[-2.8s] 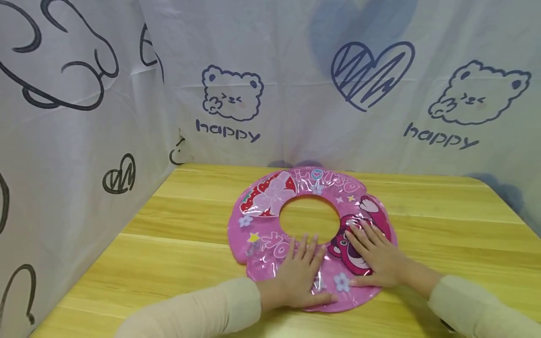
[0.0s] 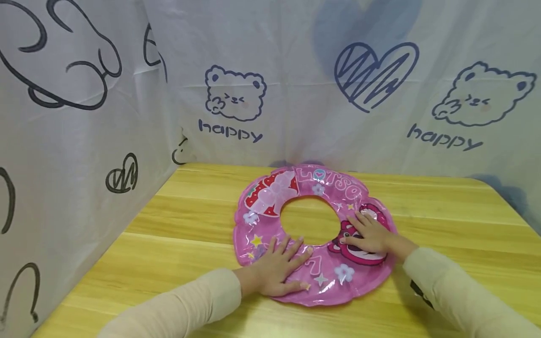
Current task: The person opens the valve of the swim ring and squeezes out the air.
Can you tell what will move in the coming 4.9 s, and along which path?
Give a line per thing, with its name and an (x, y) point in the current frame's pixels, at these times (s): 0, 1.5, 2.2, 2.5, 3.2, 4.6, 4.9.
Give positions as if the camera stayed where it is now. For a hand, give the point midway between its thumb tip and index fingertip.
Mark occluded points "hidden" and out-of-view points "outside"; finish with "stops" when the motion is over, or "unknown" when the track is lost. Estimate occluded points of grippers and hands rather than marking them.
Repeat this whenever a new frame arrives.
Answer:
pink inflatable swim ring: (314, 233) (325, 237) (325, 237) (325, 237) (323, 237) (318, 240) (318, 241)
left hand: (306, 262) (281, 211) (276, 218) (278, 222) (291, 252) (293, 241) (274, 211)
right hand: (340, 224) (340, 251) (313, 269) (313, 269) (313, 268) (357, 257) (359, 252)

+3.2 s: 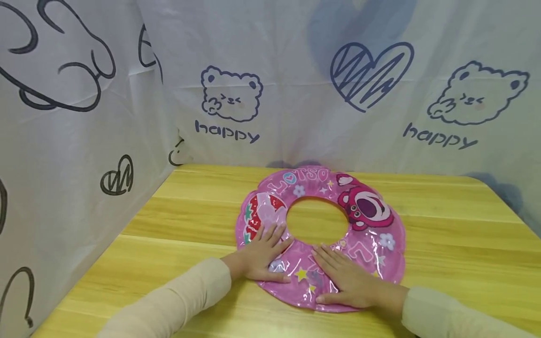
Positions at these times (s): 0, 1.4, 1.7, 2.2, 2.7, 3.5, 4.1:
left hand: (289, 252) (291, 241) (272, 211) (272, 222) (281, 236) (305, 257) unknown
right hand: (310, 268) (354, 257) (357, 251) (355, 250) (354, 251) (352, 252) (341, 261)

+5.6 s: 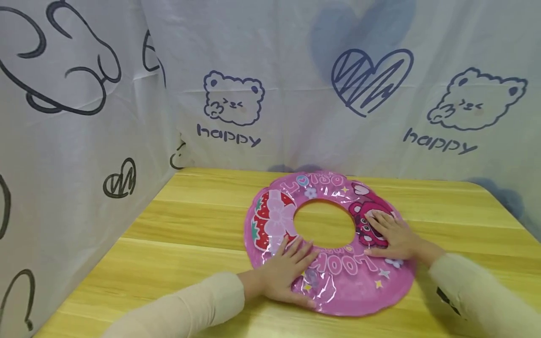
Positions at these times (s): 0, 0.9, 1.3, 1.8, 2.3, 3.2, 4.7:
right hand: (360, 229) (348, 241) (338, 254) (324, 260) (325, 259) (363, 219) (361, 223)

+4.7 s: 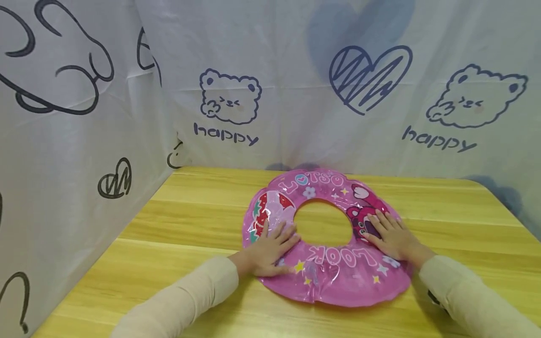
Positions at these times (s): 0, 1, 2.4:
left hand: (297, 247) (301, 259) unknown
right hand: (359, 223) (350, 234) (322, 262)

